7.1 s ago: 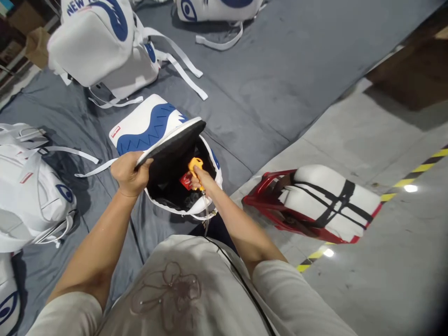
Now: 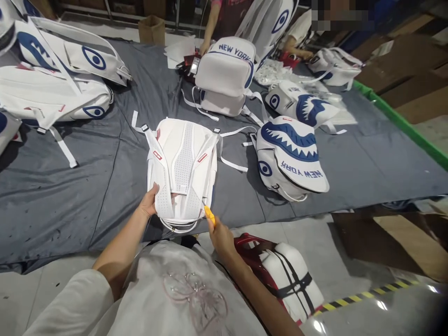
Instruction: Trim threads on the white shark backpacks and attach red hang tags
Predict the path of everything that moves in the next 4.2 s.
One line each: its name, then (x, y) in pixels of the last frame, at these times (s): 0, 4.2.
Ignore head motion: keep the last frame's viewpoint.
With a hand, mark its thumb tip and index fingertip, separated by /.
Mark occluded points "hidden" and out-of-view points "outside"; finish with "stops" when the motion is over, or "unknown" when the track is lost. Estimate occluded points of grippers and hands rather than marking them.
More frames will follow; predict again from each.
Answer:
orange air blow gun: (209, 216) (225, 236)
white shark backpack: (182, 173) (196, 189)
left hand: (157, 183)/(170, 184) (221, 180)/(214, 179)
right hand: (212, 221)/(215, 222) (226, 234)/(231, 237)

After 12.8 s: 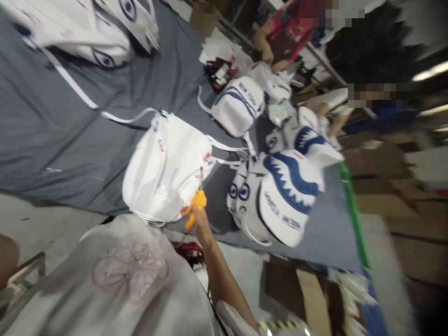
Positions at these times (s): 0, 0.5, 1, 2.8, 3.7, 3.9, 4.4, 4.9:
orange air blow gun: (198, 202) (204, 191) (211, 156) (231, 174) (200, 227) (180, 227) (172, 212) (186, 214)
white shark backpack: (168, 170) (168, 170) hidden (169, 169) (170, 168) (171, 163) (172, 164) (175, 164)
right hand: (206, 203)/(201, 204) (206, 194)/(200, 196) (210, 159)/(208, 164) (226, 176)/(230, 181) (203, 231)/(205, 233) (178, 233)/(181, 238) (168, 219)/(173, 217) (181, 218)/(184, 219)

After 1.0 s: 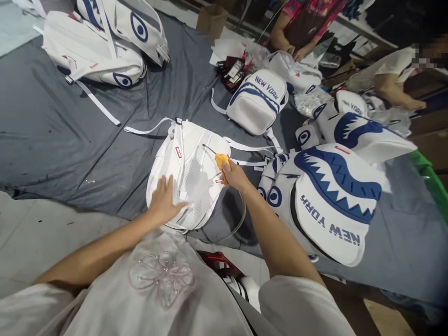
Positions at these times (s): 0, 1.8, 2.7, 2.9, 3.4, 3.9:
orange air blow gun: (222, 162) (244, 181) (212, 236) (190, 235) (183, 219) (196, 221)
right hand: (221, 165)/(218, 170) (239, 183)/(244, 188) (214, 241)/(217, 242) (189, 242)/(192, 247) (178, 226)/(183, 224) (191, 225)/(194, 227)

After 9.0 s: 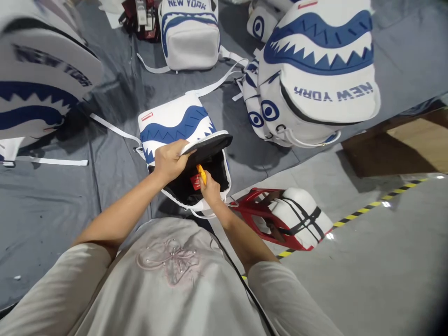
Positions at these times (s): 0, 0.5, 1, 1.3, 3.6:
orange air blow gun: (202, 174) (227, 168) (230, 171) (245, 181) hidden
white shark backpack: (183, 151) (182, 153) (183, 156) (186, 156) (358, 12)
white shark backpack: (42, 79) (42, 79) (42, 79) (42, 79) (104, 129)
left hand: (190, 149)/(190, 151) (194, 154)/(194, 147) (186, 152)/(183, 149) (196, 170)/(196, 167) (152, 125)/(139, 101)
right hand: (200, 178)/(203, 171) (225, 175)/(226, 174) (229, 177)/(234, 181) (246, 190)/(248, 190) unknown

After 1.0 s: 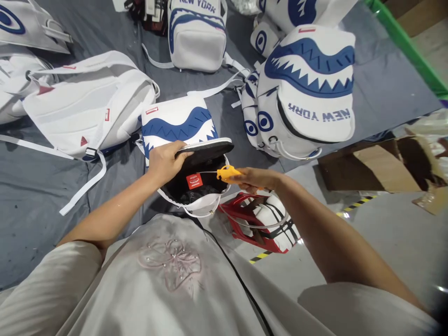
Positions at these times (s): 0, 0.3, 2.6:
orange air blow gun: (227, 174) (241, 184) hidden
white shark backpack: (185, 154) (189, 154) (356, 41)
white shark backpack: (90, 105) (90, 105) (100, 117)
left hand: (189, 150)/(186, 147) (198, 170)/(197, 166) (152, 119)/(142, 92)
right hand: (227, 179)/(230, 183) (241, 192)/(242, 193) unknown

